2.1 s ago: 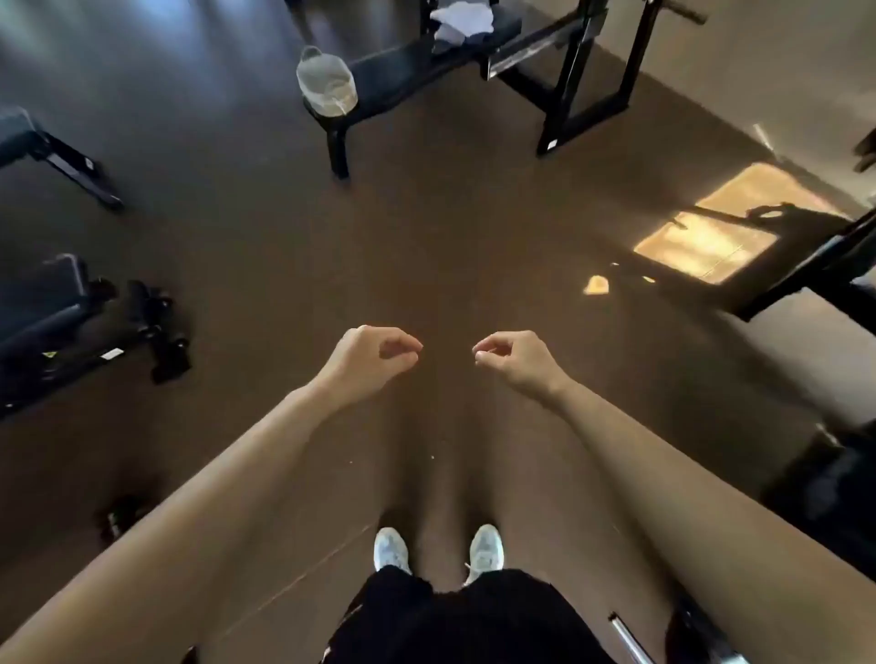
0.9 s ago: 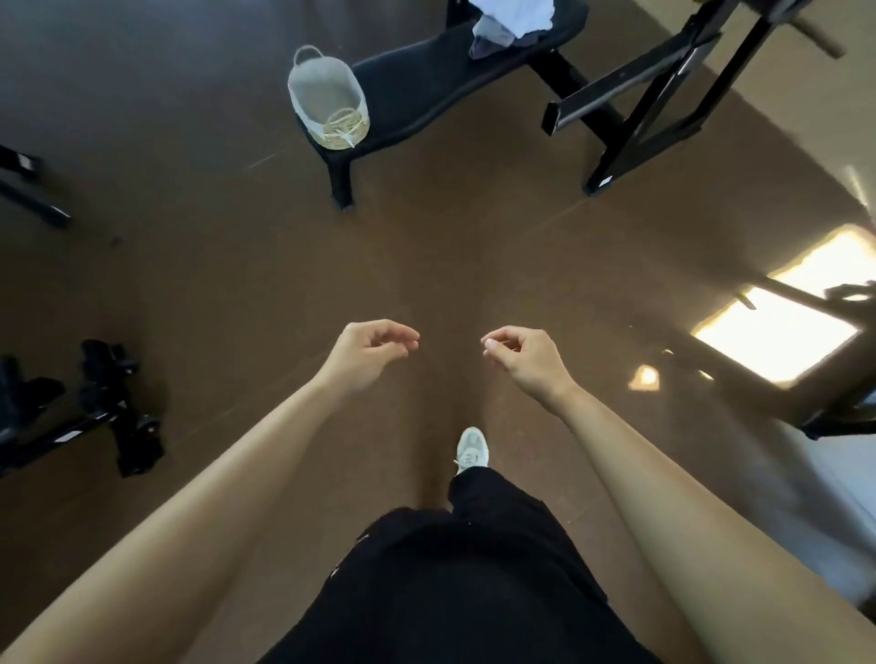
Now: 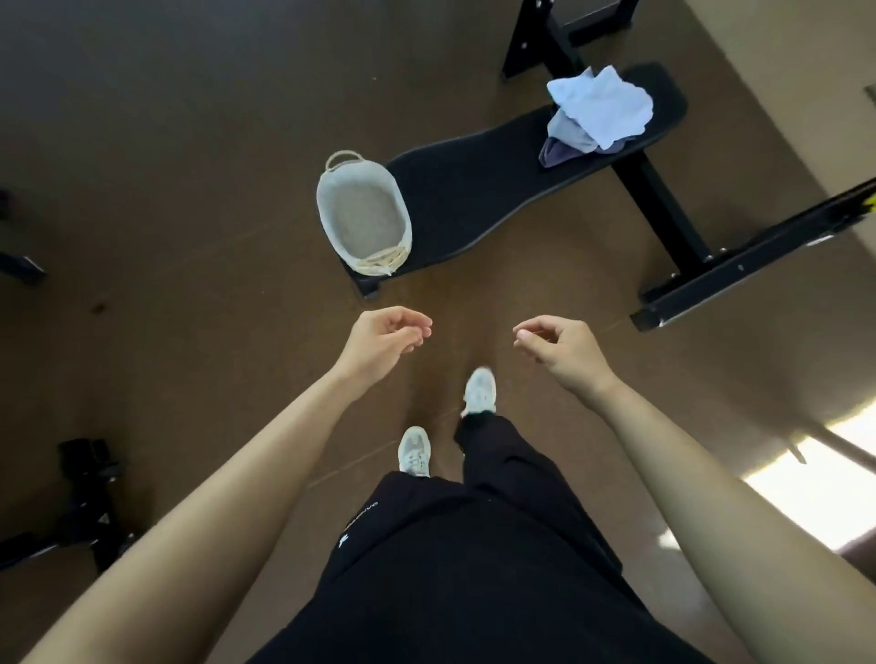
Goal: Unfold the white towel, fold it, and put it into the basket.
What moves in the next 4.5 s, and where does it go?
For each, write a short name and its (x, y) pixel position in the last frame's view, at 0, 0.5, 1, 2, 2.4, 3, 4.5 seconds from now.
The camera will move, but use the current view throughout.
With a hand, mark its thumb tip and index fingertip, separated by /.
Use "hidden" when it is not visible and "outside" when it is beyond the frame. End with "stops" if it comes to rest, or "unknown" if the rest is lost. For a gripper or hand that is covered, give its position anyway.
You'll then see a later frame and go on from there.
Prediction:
white towel: (602, 105) (602, 105) (602, 105) (592, 111) (594, 117) (601, 92) outside
left hand: (412, 335)/(428, 331) (435, 189)/(448, 186) (519, 113)/(530, 112) (558, 117)/(559, 119) (592, 131)/(568, 121) (600, 87)/(603, 93) outside
right hand: (523, 336)/(515, 339) (516, 169)/(512, 174) (574, 109)/(573, 111) (608, 112)/(609, 105) (624, 103)/(636, 105) (615, 97)/(605, 88) outside

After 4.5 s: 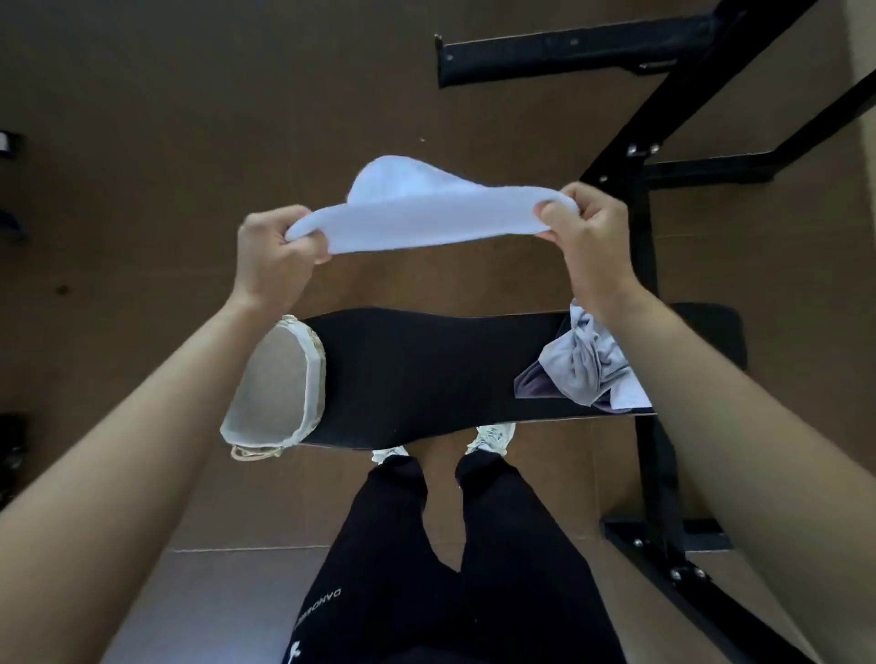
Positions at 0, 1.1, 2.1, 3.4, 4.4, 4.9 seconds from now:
white towel: (427, 212) (424, 360) (471, 358) (450, 355) stops
left hand: (314, 250)/(307, 259) (435, 417)/(444, 381) (436, 373)/(420, 339) (438, 413)/(425, 387) (360, 395)/(350, 410) (354, 421)/(343, 427)
right hand: (540, 209)/(555, 235) (513, 399)/(504, 364) (508, 391)/(525, 361) (554, 348)/(559, 324) (419, 425)/(399, 398) (425, 424)/(399, 398)

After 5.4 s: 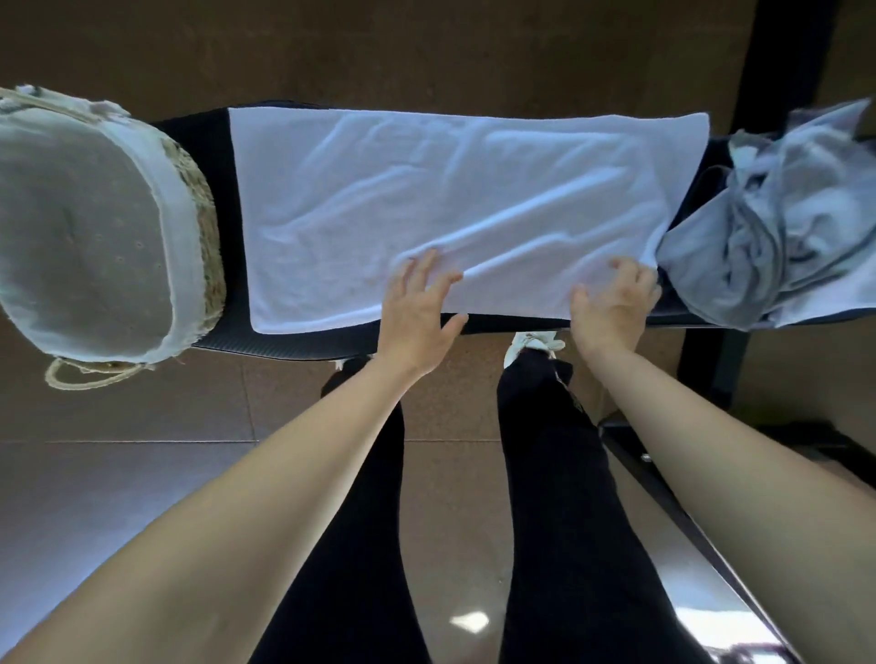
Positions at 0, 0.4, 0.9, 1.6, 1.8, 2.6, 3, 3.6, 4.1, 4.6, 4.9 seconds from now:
white towel: (458, 219) (466, 223) (454, 222) (450, 219) (445, 223) (427, 218) (360, 236) (332, 235) (325, 224) (353, 221) (361, 228)
left hand: (461, 315)/(456, 276) (480, 315)/(457, 246) (495, 330)/(485, 285) (625, 294)/(628, 307) (628, 311)/(608, 343) (511, 324)/(514, 323) (342, 335)/(340, 342) (266, 327)/(272, 327) (274, 317)/(252, 314) (275, 307)/(262, 314) (278, 324)/(274, 342)
right hand: (587, 291)/(611, 269) (594, 294)/(668, 250) (611, 282)/(621, 290) (639, 202)/(672, 149) (668, 179)/(660, 154) (577, 134)/(573, 108) (363, 168)/(351, 148) (266, 145)/(240, 124) (302, 203)/(282, 165) (437, 304)/(465, 300) (463, 303)/(469, 308)

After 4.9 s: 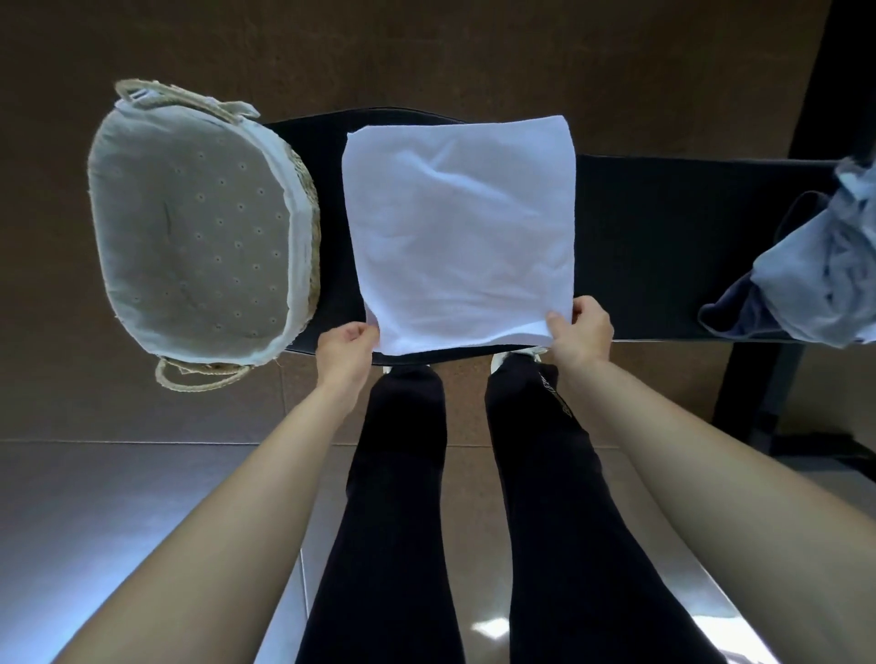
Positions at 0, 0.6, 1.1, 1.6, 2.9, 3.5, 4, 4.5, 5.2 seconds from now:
white towel: (463, 235) (488, 237) (500, 231) (526, 244) (558, 246) (545, 255) (606, 244) (604, 254) (555, 286)
left hand: (374, 328)/(374, 347) (436, 356)/(412, 354) (441, 298)/(434, 305) (398, 248)/(379, 237) (485, 245)/(470, 203) (465, 258)/(458, 262) (587, 278)/(590, 263) (568, 288)/(573, 223) (563, 290)/(555, 280)
right hand: (556, 312)/(560, 317) (585, 316)/(596, 283) (454, 335)/(466, 337) (549, 356)/(561, 368) (629, 287)/(634, 290) (564, 288)/(551, 253) (577, 277)/(546, 273) (644, 261)/(649, 255) (563, 295)/(563, 290)

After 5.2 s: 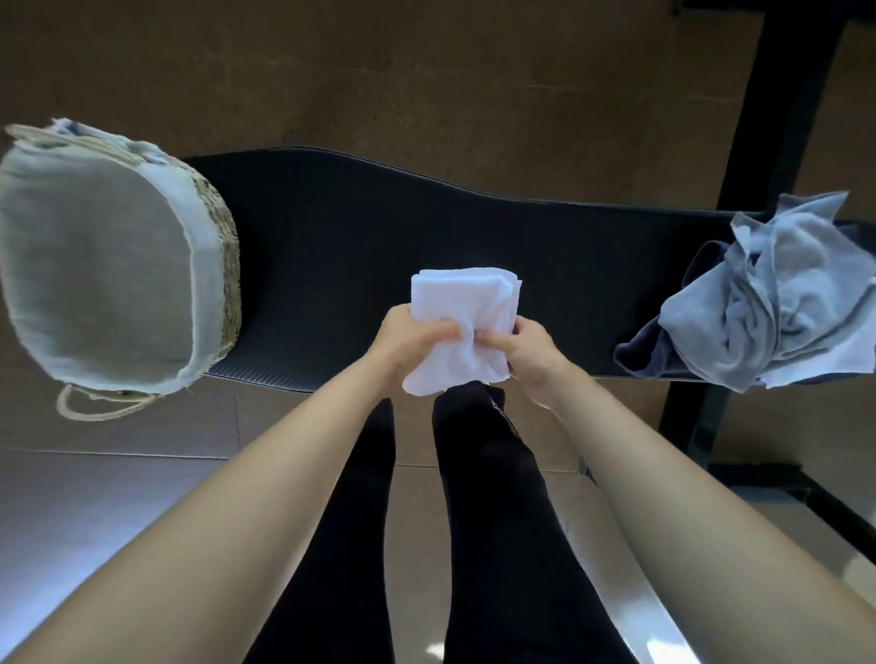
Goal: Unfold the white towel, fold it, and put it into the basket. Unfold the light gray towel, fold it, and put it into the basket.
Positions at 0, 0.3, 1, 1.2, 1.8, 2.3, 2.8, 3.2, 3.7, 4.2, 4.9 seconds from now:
white towel: (461, 326) (328, 305) (108, 239) (116, 236) (123, 227) (138, 228) stops
light gray towel: (764, 294) (764, 294) (764, 294) (764, 294) (764, 294) (764, 294) (764, 294) (764, 294) (752, 288) (718, 291) (664, 248)
left hand: (464, 331)/(460, 320) (310, 321)/(319, 290) (122, 269)/(127, 267) (116, 279)/(101, 290) (154, 284)/(147, 251) (198, 287)/(211, 281) (575, 338)/(581, 339) (715, 328)/(713, 320) (732, 290)/(731, 310) (693, 259)/(697, 270) (508, 232)/(576, 176)
right hand: (469, 334)/(477, 327) (370, 322)/(361, 303) (143, 209)/(116, 178) (164, 212)/(112, 169) (130, 256)/(105, 185) (254, 283)/(250, 279) (717, 325)/(724, 315) (776, 353)/(844, 315) (792, 348)/(807, 340) (765, 341)/(821, 277) (857, 263)/(870, 268)

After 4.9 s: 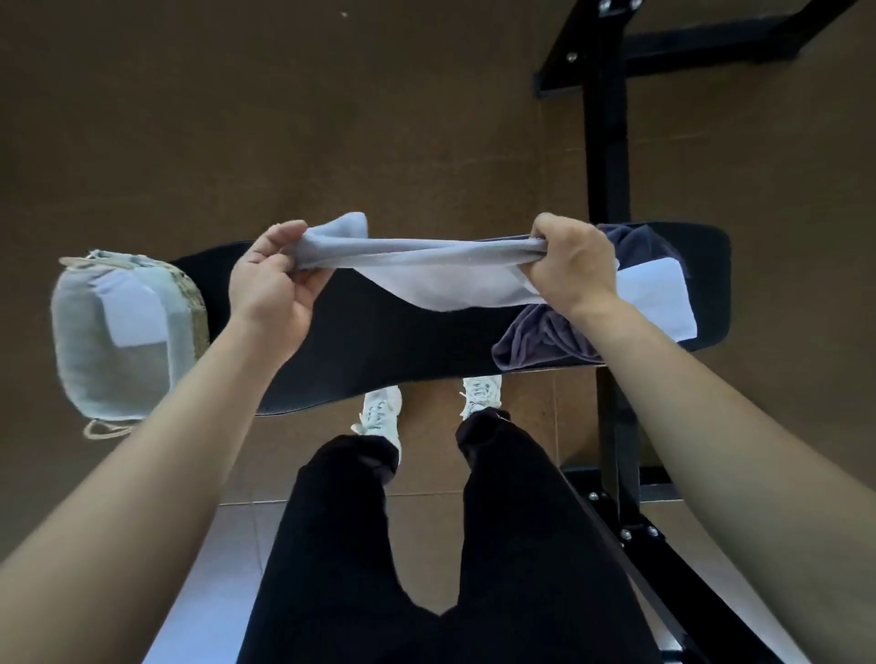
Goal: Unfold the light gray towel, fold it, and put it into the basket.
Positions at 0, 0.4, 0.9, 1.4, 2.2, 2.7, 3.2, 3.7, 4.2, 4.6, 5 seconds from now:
light gray towel: (431, 263) (338, 222) (368, 310) (385, 314) (374, 313) (369, 317) (368, 318) (351, 317) (358, 321) (397, 314) (370, 314)
left hand: (293, 267)/(304, 232) (180, 237)/(178, 217) (282, 409)/(277, 394) (299, 385)/(302, 364) (342, 382)/(346, 349) (415, 372)/(407, 324) (393, 297)/(378, 254) (487, 333)/(485, 343) (478, 352)/(483, 359) (512, 368)/(515, 374) (439, 384)/(439, 390)
right hand: (536, 250)/(540, 252) (460, 211)/(473, 208) (437, 391)/(449, 379) (366, 367)/(361, 337) (409, 343)/(422, 304) (503, 354)/(520, 346) (521, 362)/(518, 363) (464, 360)/(458, 329) (479, 274)/(493, 275) (544, 235)/(545, 253) (460, 247)/(461, 246)

